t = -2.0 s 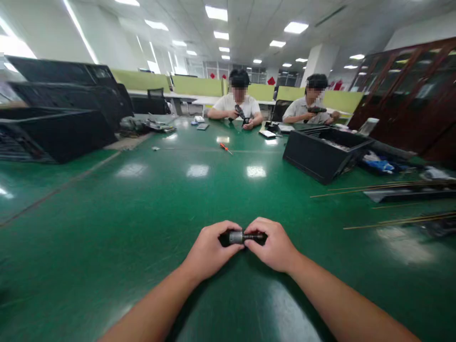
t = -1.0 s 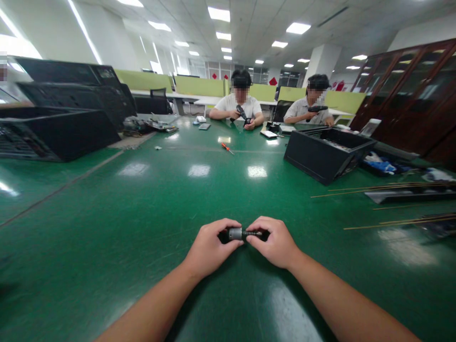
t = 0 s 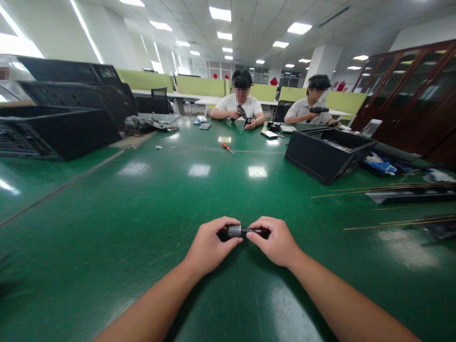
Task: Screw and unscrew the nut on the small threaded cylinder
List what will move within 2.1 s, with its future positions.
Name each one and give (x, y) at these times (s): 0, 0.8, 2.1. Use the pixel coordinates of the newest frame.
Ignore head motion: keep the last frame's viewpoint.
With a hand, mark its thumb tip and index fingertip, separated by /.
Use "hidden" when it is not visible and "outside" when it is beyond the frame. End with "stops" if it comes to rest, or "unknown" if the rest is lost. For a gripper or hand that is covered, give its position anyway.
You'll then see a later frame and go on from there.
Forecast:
small dark coil-like nut: (254, 231) (258, 226) (260, 223)
left hand: (239, 237)/(241, 226) (239, 234)/(237, 221) (238, 231)/(234, 219)

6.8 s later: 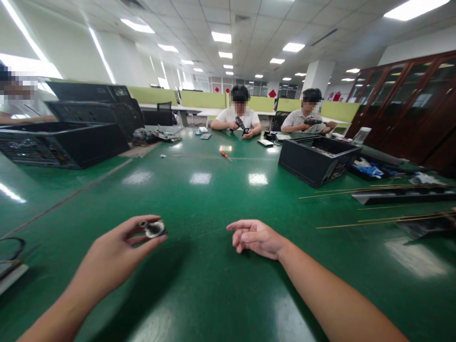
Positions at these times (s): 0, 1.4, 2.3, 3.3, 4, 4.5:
right hand: (240, 239)/(229, 228) (237, 241)/(233, 232) (235, 237)/(234, 236) stops

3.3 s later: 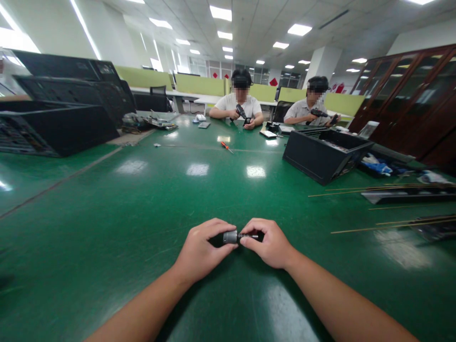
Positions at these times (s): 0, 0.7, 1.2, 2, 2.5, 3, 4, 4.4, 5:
small metal cylinder with dark threaded shaft: (231, 237) (231, 237) (230, 236) (230, 235) (229, 235) (229, 233) (227, 230) stops
small dark coil-like nut: (248, 237) (248, 236) (249, 235) (249, 234) (249, 232) (251, 231) (254, 228) (255, 227) (257, 226)
left hand: (235, 242)/(238, 232) (235, 243)/(238, 231) (235, 241)/(237, 231) (235, 241)/(237, 230) (235, 239)/(236, 229) (233, 237)/(235, 228) (232, 235)/(232, 223) stops
right hand: (241, 240)/(241, 239) (241, 241)/(241, 240) (242, 239)/(242, 239) (243, 238)/(243, 239) (244, 237)/(244, 238) (245, 236)/(244, 236) (247, 232)/(248, 233) (248, 230)/(249, 232) (250, 229)/(252, 231)

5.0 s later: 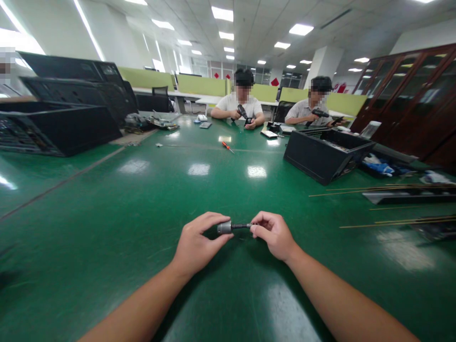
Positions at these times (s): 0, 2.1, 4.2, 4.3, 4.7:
small metal cylinder with dark threaded shaft: (226, 227) outside hidden hidden (230, 234)
small dark coil-like nut: (257, 225) (246, 227) hidden hidden (243, 228)
right hand: (251, 228)/(252, 230) (249, 223)/(245, 233) (248, 225)/(236, 231) (248, 224)/(237, 227) (255, 239)/(243, 212)

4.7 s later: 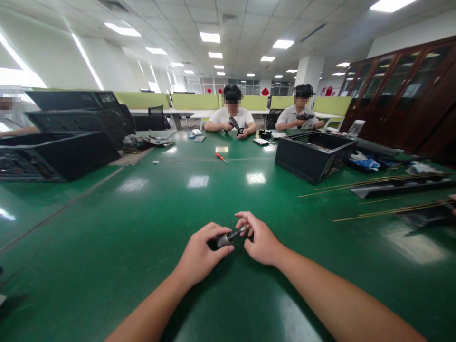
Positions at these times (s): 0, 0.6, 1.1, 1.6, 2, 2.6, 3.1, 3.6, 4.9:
small metal cylinder with dark threaded shaft: (224, 240) (222, 239) (224, 242) (223, 242) (223, 242) (221, 241) (220, 240) (218, 238) (214, 236)
small dark coil-like nut: (236, 234) (237, 240) (240, 241) (240, 241) (240, 241) (240, 240) (240, 238) (241, 237) (246, 233)
left hand: (232, 245)/(233, 233) (228, 246)/(228, 236) (229, 247)/(230, 238) (229, 249)/(230, 239) (228, 249)/(230, 238) (227, 248)/(229, 237) (227, 246)/(229, 236) (227, 243)/(228, 234) (225, 240)/(225, 231)
right hand: (249, 243)/(236, 218) (241, 247)/(235, 234) (235, 248)/(233, 242) (234, 247)/(232, 244) (235, 247)/(233, 244) (236, 246)/(234, 243) (237, 245)/(236, 242) (236, 243)/(237, 241) (240, 237)/(241, 236)

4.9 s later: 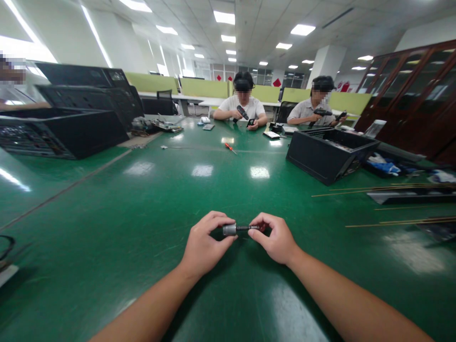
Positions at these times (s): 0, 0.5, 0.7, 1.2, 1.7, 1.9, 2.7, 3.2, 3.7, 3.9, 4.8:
small metal cylinder with dark threaded shaft: (230, 230) (229, 230) (229, 229) (230, 228) (229, 228) (229, 228) (208, 223) (160, 264) hidden hidden hidden
small dark coil-like nut: (256, 228) (257, 227) (259, 227) (260, 225) (261, 225) (261, 225) (275, 216) (267, 215) (244, 237) (249, 248) hidden
left hand: (234, 233)/(235, 224) (233, 233)/(235, 225) (233, 233)/(235, 224) (233, 233)/(234, 224) (233, 232)/(234, 223) (233, 233)/(233, 223) (218, 220)/(209, 211) unknown
right hand: (250, 231)/(250, 231) (251, 231)/(252, 231) (252, 230)/(253, 230) (253, 229)/(253, 229) (254, 228)/(254, 228) (254, 228)/(255, 228) (274, 203)/(275, 222) (270, 202)/(263, 219) (247, 234)/(241, 240) (248, 248)/(238, 249) (245, 228)/(234, 239)

